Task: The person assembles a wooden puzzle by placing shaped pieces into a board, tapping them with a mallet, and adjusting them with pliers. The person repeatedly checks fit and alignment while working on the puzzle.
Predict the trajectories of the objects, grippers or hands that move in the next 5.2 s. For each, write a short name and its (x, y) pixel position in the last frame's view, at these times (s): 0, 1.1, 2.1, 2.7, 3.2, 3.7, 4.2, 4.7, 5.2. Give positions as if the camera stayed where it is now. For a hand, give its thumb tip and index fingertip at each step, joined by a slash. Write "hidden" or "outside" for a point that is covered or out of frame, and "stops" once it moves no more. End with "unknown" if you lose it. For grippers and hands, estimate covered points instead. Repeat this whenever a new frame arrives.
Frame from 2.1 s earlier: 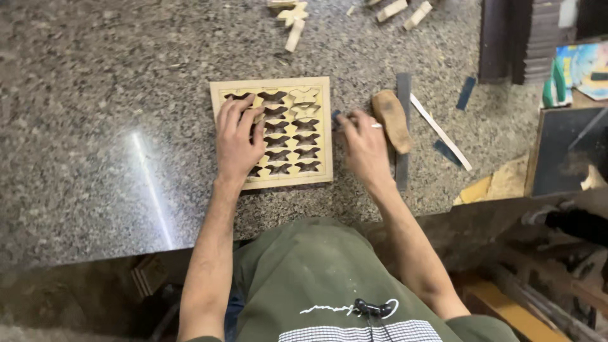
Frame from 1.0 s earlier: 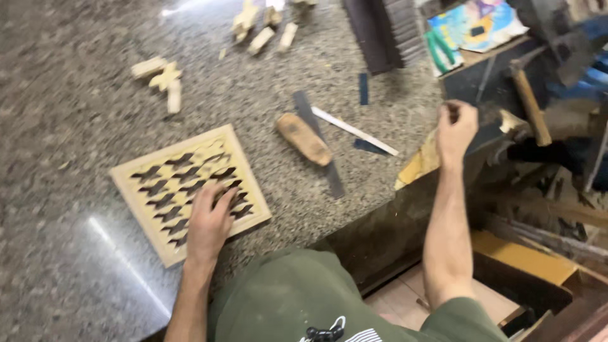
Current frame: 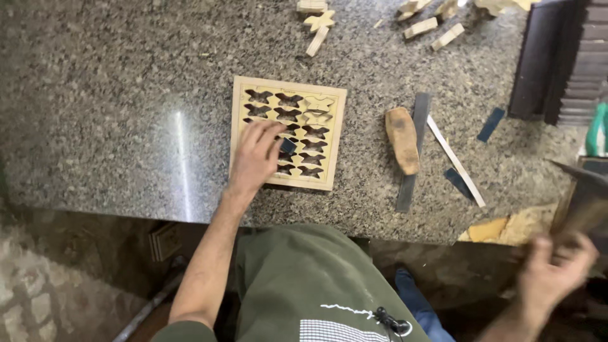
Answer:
square wooden board with cutouts: (289, 133) (299, 152) (296, 147) (300, 154) (293, 152) (288, 151) stops
metal hammer with wooden handle: (575, 217) (322, 169) (324, 169) (329, 174) (328, 165) (305, 157) (309, 152) (316, 159) (311, 156)
small dark metal piece: (288, 146) (218, 155) stops
left hand: (278, 142)/(280, 127) (300, 154)/(292, 125) (296, 153)/(288, 124) (300, 156)/(292, 126) (294, 149)/(290, 119) (291, 146)/(288, 118) stops
right hand: (528, 238)/(560, 234) (334, 201)/(351, 177) (332, 199)/(340, 178) (339, 199)/(355, 174) (340, 190)/(354, 164) (333, 188)/(337, 164) (335, 189)/(345, 161) (337, 191)/(347, 168) (333, 184)/(347, 154)

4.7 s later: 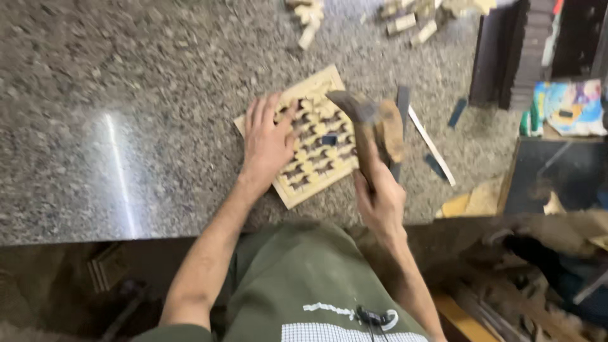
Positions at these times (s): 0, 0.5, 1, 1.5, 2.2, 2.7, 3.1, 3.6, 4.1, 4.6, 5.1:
square wooden board with cutouts: (311, 136) (309, 139) (310, 133) (309, 134) (311, 134) (310, 133) (311, 139) (308, 133) (307, 132) (301, 130) (330, 106)
metal hammer with wooden handle: (366, 141) (360, 137) (355, 132) (363, 137) (356, 137) (371, 128) (367, 132) (356, 109) (369, 133) (357, 148) (358, 157)
left hand: (298, 131)/(295, 100) (296, 132)/(294, 101) (297, 132)/(295, 99) (297, 129)/(294, 99) (298, 131)/(296, 99) (298, 132)/(294, 101) (296, 131)/(294, 100) (294, 130)/(292, 97) (295, 128)/(278, 94) (292, 127)/(266, 95) (309, 142)/(283, 118)
right hand: (360, 174)/(373, 149) (355, 167)/(371, 136) (349, 167)/(365, 140) (353, 172)/(372, 143) (349, 165)/(367, 137) (363, 154)/(376, 129) (359, 152)/(376, 122) (354, 142)/(369, 109) (349, 153)/(366, 124) (353, 177)/(370, 146) (351, 182)/(367, 155)

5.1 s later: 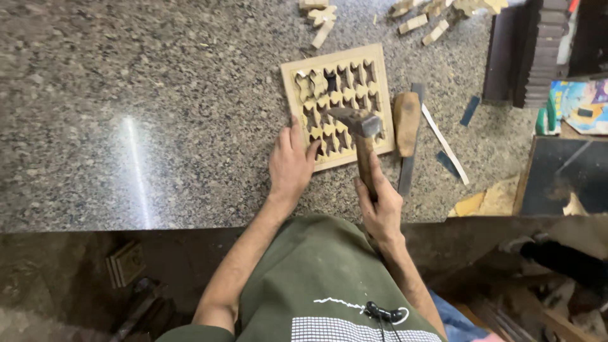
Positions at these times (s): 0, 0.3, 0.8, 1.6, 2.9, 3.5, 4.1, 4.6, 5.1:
square wooden board with cutouts: (338, 106) (338, 108) (340, 106) (285, 122) (269, 116) (270, 122) (270, 122) (270, 122) (264, 121)
metal hammer with wooden handle: (365, 155) (369, 158) (355, 155) (463, 178) (450, 161) stops
wooden mallet block: (407, 123) (407, 123) (407, 123) (407, 123) (407, 123) (413, 118) (410, 118) (357, 123) (316, 115)
small dark metal piece: (332, 84) (332, 84) (332, 84) (332, 84) (305, 126) hidden hidden hidden hidden
left hand: (317, 142)/(293, 118) (307, 139)/(295, 121) (305, 139)/(294, 120) (254, 106)/(261, 75) (304, 132)/(306, 118) (293, 131)/(300, 124) (298, 125)/(309, 117) (293, 116)/(299, 111) (293, 120)/(299, 109)
right hand: (358, 181)/(374, 153) (359, 182)/(380, 158) (344, 174)/(355, 148) (450, 192)/(477, 177) (366, 152)/(374, 136) (391, 146)/(417, 128) (394, 145)/(415, 128) (348, 160)/(369, 134) (322, 162)/(332, 134)

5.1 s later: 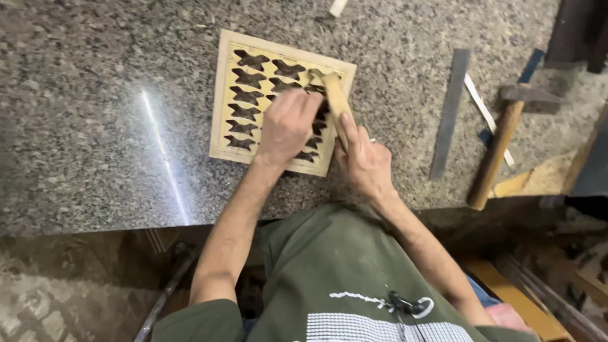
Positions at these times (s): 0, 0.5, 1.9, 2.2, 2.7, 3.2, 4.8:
square wooden board with cutouts: (281, 103) (291, 95) (284, 96) (286, 98) (289, 102) (283, 105) (277, 110)
wooden mallet block: (339, 112) (331, 102) (399, 94) (374, 100) (378, 103) (408, 106) (392, 94)
left hand: (313, 107)/(319, 95) (285, 100)/(279, 81) (277, 104)/(273, 89) (277, 104)/(274, 88) (279, 106)/(276, 89) (284, 100)/(278, 85) (322, 88)/(313, 58)
right hand: (347, 151)/(358, 122) (349, 144)/(349, 118) (376, 125)/(393, 108) (371, 135)/(385, 108) (359, 137)/(366, 112) (410, 129)/(430, 104) (557, 110)/(561, 104)

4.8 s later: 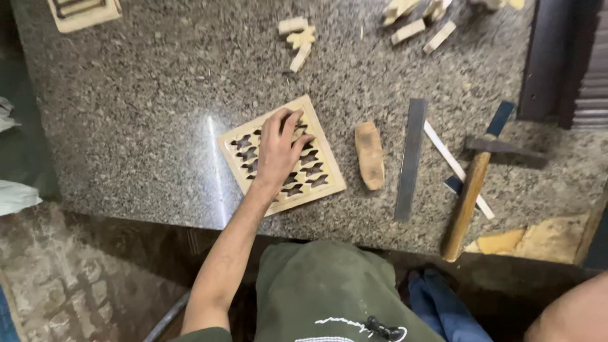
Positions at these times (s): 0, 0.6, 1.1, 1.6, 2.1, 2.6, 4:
square wooden board with cutouts: (282, 156) (292, 159) (303, 156) (305, 151) (306, 150) (303, 148) (302, 147)
green-handled pliers: hidden (424, 190) (377, 158) (375, 150) (360, 158) (363, 171) (378, 168)
left hand: (307, 141)/(296, 118) (307, 144)/(304, 121) (317, 152)/(314, 129) (316, 150)/(316, 129) (316, 148)/(317, 129) (315, 147)/(316, 129) (322, 143)/(329, 125)
right hand: (590, 178)/(604, 171) (470, 200)/(455, 175) (400, 147)/(415, 132) (395, 151)/(410, 135) (382, 158)/(392, 144) (400, 174)/(397, 167) (408, 172)/(402, 150)

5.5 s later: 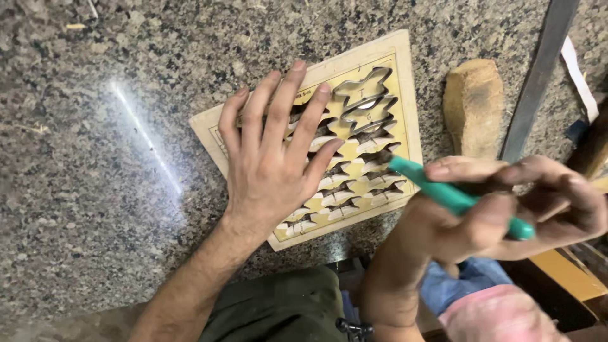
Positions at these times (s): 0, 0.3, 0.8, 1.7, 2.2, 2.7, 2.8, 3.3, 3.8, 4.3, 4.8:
square wooden board with cutouts: (315, 143) (326, 147) (382, 172) (386, 166) (389, 180) (312, 175) (313, 170) (303, 159) (302, 171) (306, 152) (302, 146)
green-handled pliers: (454, 195) (484, 181) (480, 165) (468, 169) (482, 168) (504, 207) (508, 204) (511, 215) (503, 196) (456, 160) (432, 155)
left hand: (339, 143)/(321, 89) (344, 148)/(313, 97) (345, 195)/(322, 157) (368, 171)/(353, 131) (372, 175)/(357, 127) (333, 161)/(354, 99) (332, 158)/(350, 101) (341, 154)/(336, 130) (338, 166)/(324, 113) (332, 148)/(331, 93) (327, 145)/(327, 88)
right hand: (505, 189)/(588, 183) (589, 179)/(577, 123) (592, 214)/(602, 154) (578, 184)/(527, 163) (578, 206)/(584, 154) (595, 231)/(547, 194) (597, 223)/(549, 189) (573, 239)/(567, 191) (582, 209)/(602, 163) (555, 183)/(568, 122) (536, 176)/(530, 131)

